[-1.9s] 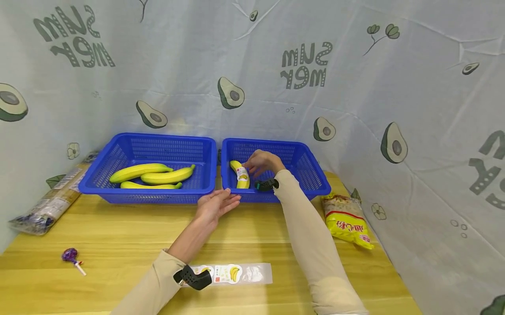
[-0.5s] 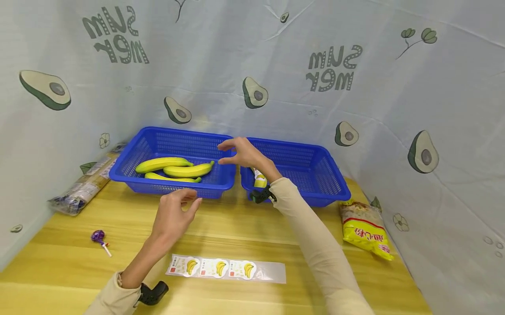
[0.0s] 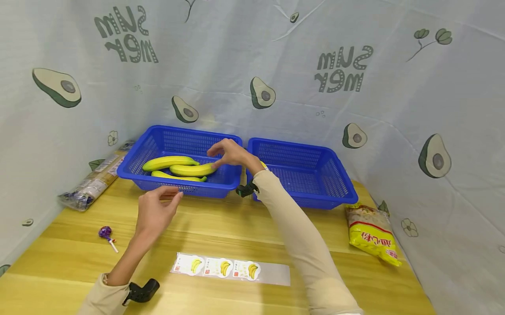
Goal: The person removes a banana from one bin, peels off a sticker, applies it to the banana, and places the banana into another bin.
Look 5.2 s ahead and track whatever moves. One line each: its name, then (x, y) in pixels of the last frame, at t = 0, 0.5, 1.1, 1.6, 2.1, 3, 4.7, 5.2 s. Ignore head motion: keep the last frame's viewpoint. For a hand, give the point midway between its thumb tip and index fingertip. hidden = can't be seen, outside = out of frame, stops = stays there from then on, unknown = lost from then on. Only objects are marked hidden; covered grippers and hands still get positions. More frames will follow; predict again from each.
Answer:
yellow banana: (194, 171) (194, 171) (194, 171) (194, 171) (194, 171) (196, 170) (212, 160) (220, 160)
left hand: (189, 192) (165, 188) (139, 179) (127, 171) (131, 170) (132, 171) unknown
right hand: (217, 161) (215, 163) (213, 159) (209, 160) (210, 160) (215, 166) (229, 159) (239, 161)

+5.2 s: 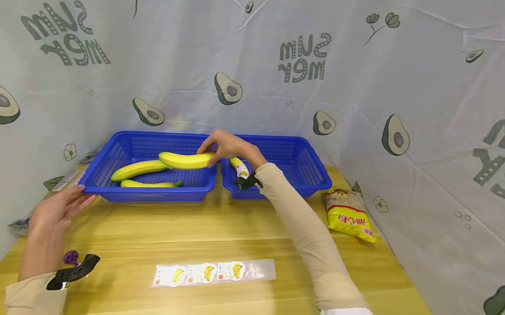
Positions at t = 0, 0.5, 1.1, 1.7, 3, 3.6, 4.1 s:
yellow banana: (189, 162) (200, 170) (212, 190) (219, 205) (220, 227) stops
right hand: (210, 161) (223, 170) (236, 191) (244, 205) (244, 227) stops

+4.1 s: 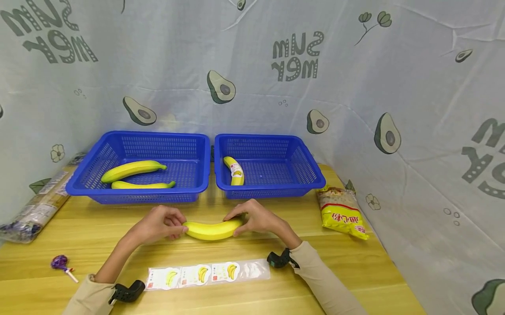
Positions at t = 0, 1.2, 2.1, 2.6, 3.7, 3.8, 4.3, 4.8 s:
sticker backing strip: (208, 274) (208, 274) (208, 274) (211, 268) (209, 273) (209, 272) (213, 260) (213, 248)
white banana-print sticker: (226, 272) (226, 272) (225, 272) (226, 270) (225, 267) (226, 266) (228, 253) (226, 243)
left hand: (194, 231) (186, 231) (192, 244) (194, 250) (222, 271) (223, 270) (228, 254) (223, 242)
right hand: (237, 230) (236, 244) (240, 275) (243, 274) (236, 264) (235, 263) (229, 249) (227, 239)

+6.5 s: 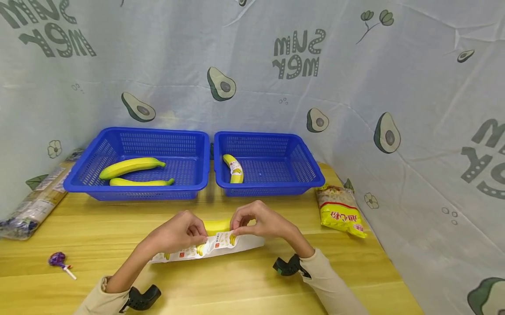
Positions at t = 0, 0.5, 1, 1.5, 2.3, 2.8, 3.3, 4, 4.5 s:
sticker backing strip: (208, 249) (207, 263) stops
white banana-print sticker: (224, 242) (230, 245) (230, 246) (224, 239) (218, 226) stops
left hand: (215, 245) (216, 262) (215, 259) (223, 243) (213, 225) (208, 225) (211, 223) (222, 229) (218, 230)
right hand: (242, 236) (243, 240) (242, 240) (238, 235) (233, 222) (228, 222) (226, 221) (223, 229) (231, 229)

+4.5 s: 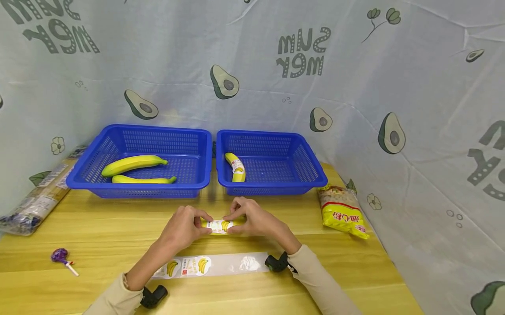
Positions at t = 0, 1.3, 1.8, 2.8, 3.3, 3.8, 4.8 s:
yellow banana: (218, 227) (218, 227) (218, 236) (232, 235) (243, 223) (249, 201) (245, 163)
white banana-print sticker: (219, 227) (218, 227) (220, 235) (229, 231) (240, 219) (246, 196) (243, 157)
left hand: (220, 230) (222, 230) (219, 234) (228, 226) (225, 204) (233, 192) (238, 185)
right hand: (232, 228) (228, 230) (228, 233) (235, 227) (247, 210) (256, 189) (255, 148)

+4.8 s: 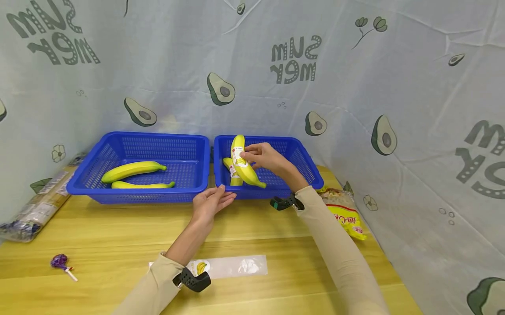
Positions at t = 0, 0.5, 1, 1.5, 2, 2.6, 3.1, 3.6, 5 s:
white banana-print sticker: (240, 160) (241, 154) (243, 156) (246, 164) (247, 169) stops
left hand: (235, 188) (231, 187) (230, 188) (229, 189) (229, 188) (229, 188) (229, 188) (232, 191) (193, 198)
right hand: (251, 151) (251, 148) (254, 152) (257, 162) (257, 170) (258, 169) (261, 164) (257, 155) (218, 188)

